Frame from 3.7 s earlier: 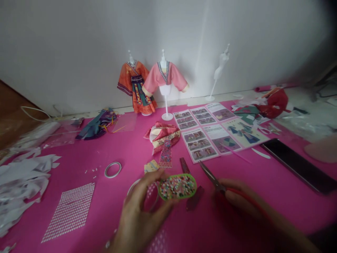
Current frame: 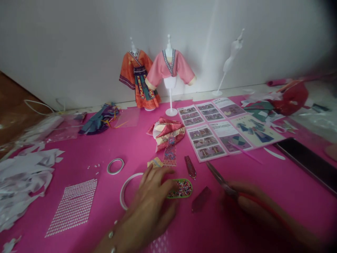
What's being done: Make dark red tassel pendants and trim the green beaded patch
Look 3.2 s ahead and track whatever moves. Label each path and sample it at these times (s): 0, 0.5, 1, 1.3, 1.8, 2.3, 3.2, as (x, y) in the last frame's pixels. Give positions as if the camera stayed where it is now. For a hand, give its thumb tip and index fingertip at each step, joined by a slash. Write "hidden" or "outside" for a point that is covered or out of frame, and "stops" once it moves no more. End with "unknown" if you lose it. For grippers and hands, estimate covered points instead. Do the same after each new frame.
red-handled scissors: hidden (231, 192) (231, 191) (232, 191) (232, 192) (244, 192) (216, 198)
left hand: (171, 198)/(180, 193) (175, 201)/(182, 195) (176, 203)/(184, 201) (174, 197)/(182, 195) (172, 191)/(181, 191) (170, 189)/(175, 191) (173, 193)/(182, 183)

